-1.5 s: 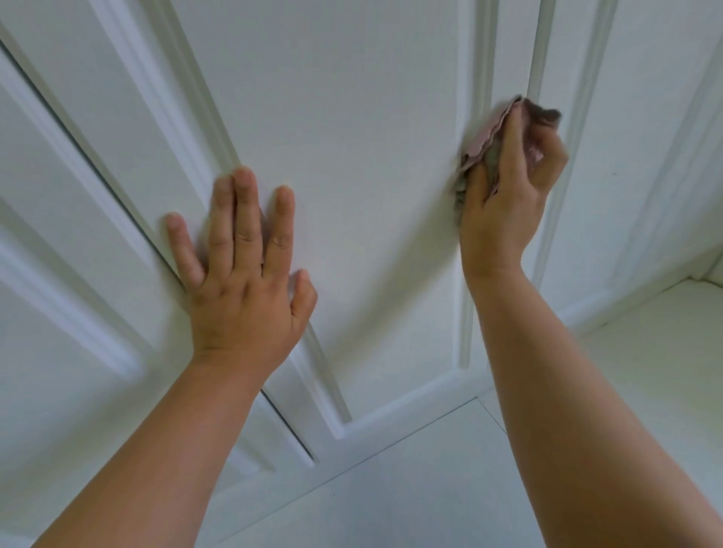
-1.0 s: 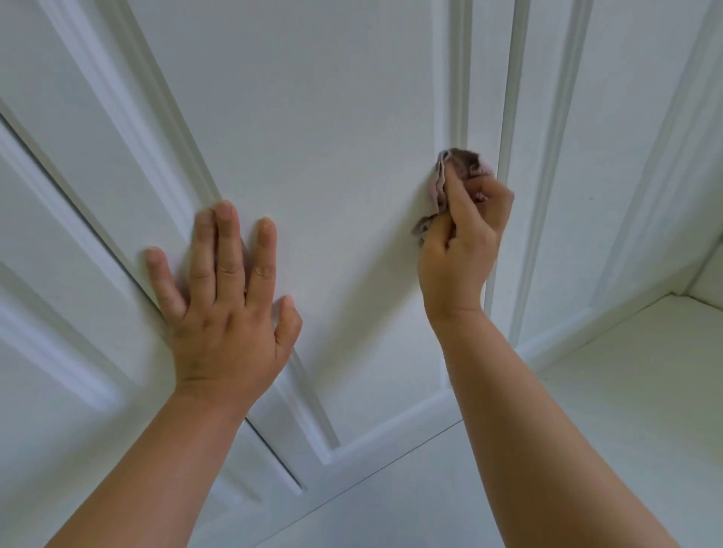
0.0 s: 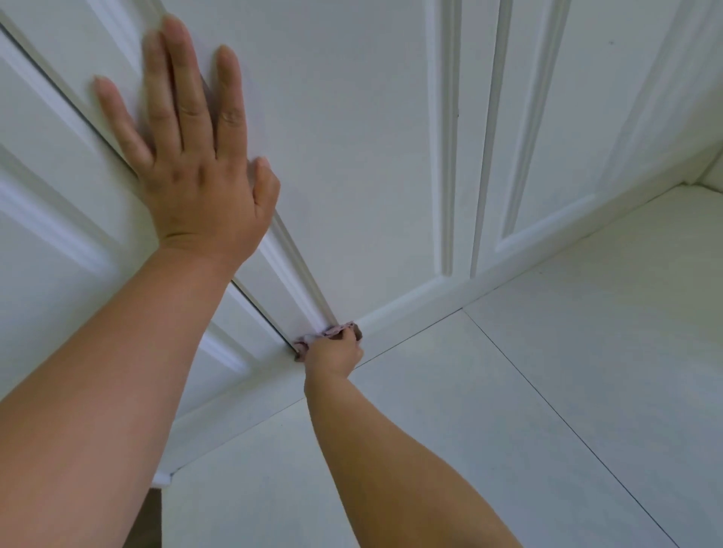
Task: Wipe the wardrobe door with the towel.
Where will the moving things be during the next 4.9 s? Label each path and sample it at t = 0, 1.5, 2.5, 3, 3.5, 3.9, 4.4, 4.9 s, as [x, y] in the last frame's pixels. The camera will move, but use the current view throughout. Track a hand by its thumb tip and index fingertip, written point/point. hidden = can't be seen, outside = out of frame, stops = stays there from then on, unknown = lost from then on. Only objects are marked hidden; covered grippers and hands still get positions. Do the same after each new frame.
pink and grey towel: [327, 337] outside [221, 346] [161, 436] [243, 396] [169, 439] outside [116, 289]
left hand: [252, 146]/[209, 48] outside [150, 435]/[106, 376] [139, 505]/[121, 449] [167, 487]/[140, 448] [122, 520]/[113, 490] outside [47, 401]/outside
right hand: [325, 343]/[332, 335] outside [231, 362]/[214, 351] [156, 466]/[136, 458] [252, 413]/[228, 401] [184, 462]/[146, 448] outside [155, 316]/[106, 264]

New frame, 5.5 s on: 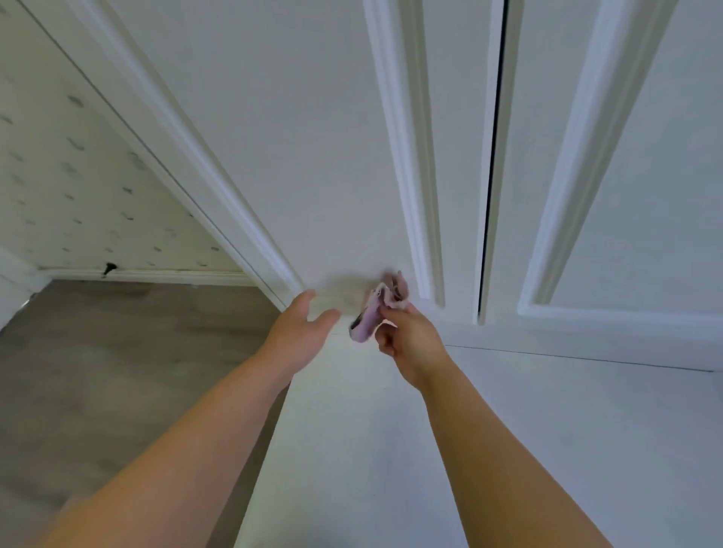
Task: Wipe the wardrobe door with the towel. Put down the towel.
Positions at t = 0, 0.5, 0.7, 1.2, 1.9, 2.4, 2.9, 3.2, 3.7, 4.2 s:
pink and grey towel: [378, 305] [344, 323] [252, 356] outside hidden hidden hidden hidden hidden hidden
left hand: [335, 305]/[313, 286] [333, 319]/[328, 329] [237, 353]/[232, 345] outside unknown
right hand: [381, 314]/[373, 309] [368, 289]/[358, 298] [269, 351]/[277, 335] outside unknown

